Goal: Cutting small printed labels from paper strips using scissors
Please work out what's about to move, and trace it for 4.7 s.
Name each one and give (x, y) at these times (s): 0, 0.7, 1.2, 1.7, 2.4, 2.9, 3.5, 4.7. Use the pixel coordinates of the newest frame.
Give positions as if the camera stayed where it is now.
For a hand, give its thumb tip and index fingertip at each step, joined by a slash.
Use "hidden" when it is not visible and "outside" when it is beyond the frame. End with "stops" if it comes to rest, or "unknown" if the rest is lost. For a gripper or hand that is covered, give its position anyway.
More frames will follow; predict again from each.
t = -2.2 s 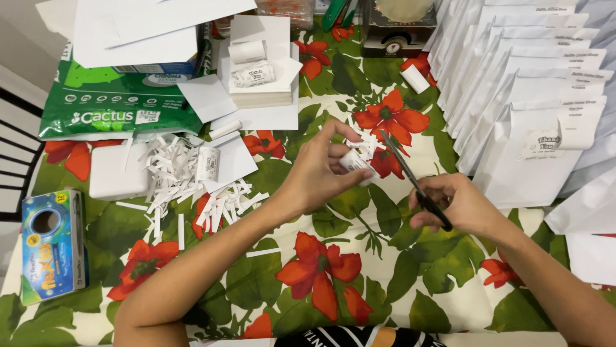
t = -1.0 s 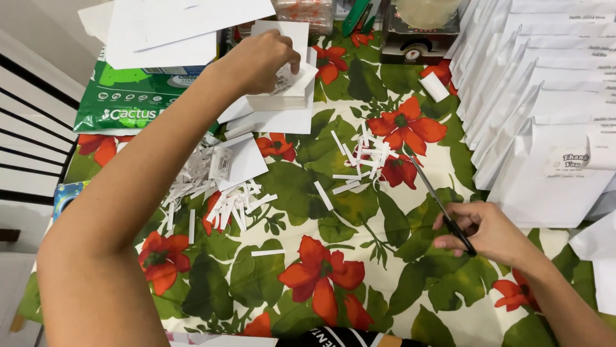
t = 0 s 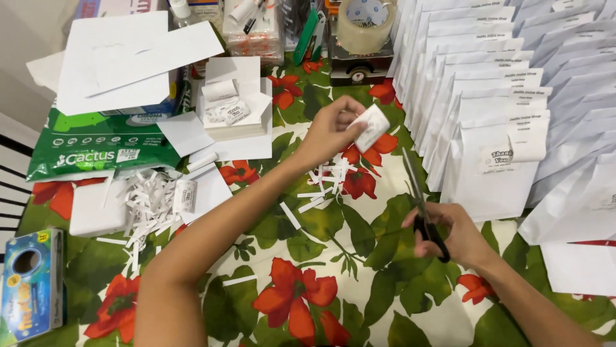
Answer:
black-handled scissors: (424, 212) (407, 224) (407, 222) (404, 218) (401, 219) (402, 228) stops
curled white thank-you label: (370, 127) (357, 185) (358, 186) (353, 186) (353, 183) (350, 166) (355, 188) (356, 187)
left hand: (365, 126)/(368, 112) (367, 198)/(371, 183) (366, 198)/(370, 181) (364, 196)/(367, 181) (366, 197)/(368, 180) (362, 190)/(348, 161) (369, 208)/(370, 193) (366, 207)/(370, 195)
right hand: (414, 260)/(407, 228) (399, 279)/(393, 239) (394, 270)/(393, 234) (391, 263)/(396, 236) (386, 261)/(394, 246) (396, 280)/(392, 248) (393, 282)/(390, 246) (389, 267)/(397, 245)

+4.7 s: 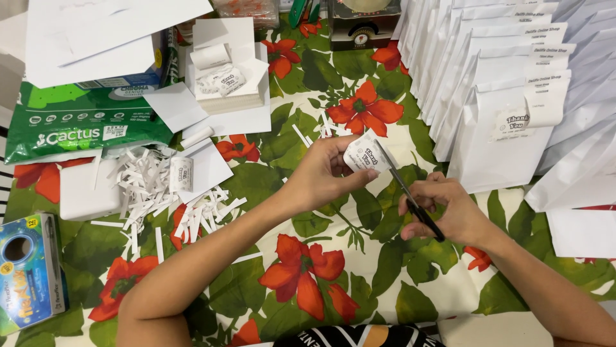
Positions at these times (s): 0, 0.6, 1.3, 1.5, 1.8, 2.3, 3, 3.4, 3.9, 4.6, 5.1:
curled white thank-you label: (367, 156) (371, 158) (381, 154) (373, 148) (369, 151) (369, 176) (369, 174) (369, 173) (368, 173) (369, 159) (371, 164)
left hand: (377, 177)/(381, 165) (382, 180)/(386, 163) (391, 166)/(386, 160) (382, 151)/(376, 155) (371, 156)/(366, 156) (371, 174)/(342, 177) (371, 175)/(351, 183) (370, 174)/(351, 182) (365, 174)/(359, 178) (371, 162)/(371, 162) (371, 168)/(372, 168)
right hand: (399, 238)/(406, 216) (398, 246)/(402, 218) (393, 231)/(403, 215) (393, 230)/(403, 214) (407, 252)/(400, 220) (418, 251)/(409, 225) (413, 247)/(408, 222) (410, 244)/(410, 222) (404, 239)/(412, 219) (421, 259)/(407, 223) (413, 256)/(407, 223)

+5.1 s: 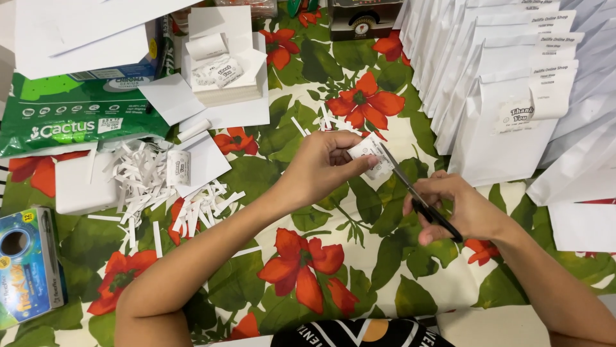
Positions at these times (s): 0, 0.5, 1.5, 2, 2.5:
curled white thank-you label: (372, 157) (371, 158) (371, 157) (371, 165) (301, 164)
left hand: (372, 162)/(373, 162) (373, 164)/(374, 165) (372, 164)/(371, 164) (368, 168)/(368, 168) (301, 173)/(297, 160)
right hand: (414, 251)/(408, 217) (411, 247)/(407, 218) (402, 237)/(410, 218) (398, 238)/(405, 218) (416, 237)/(405, 197)

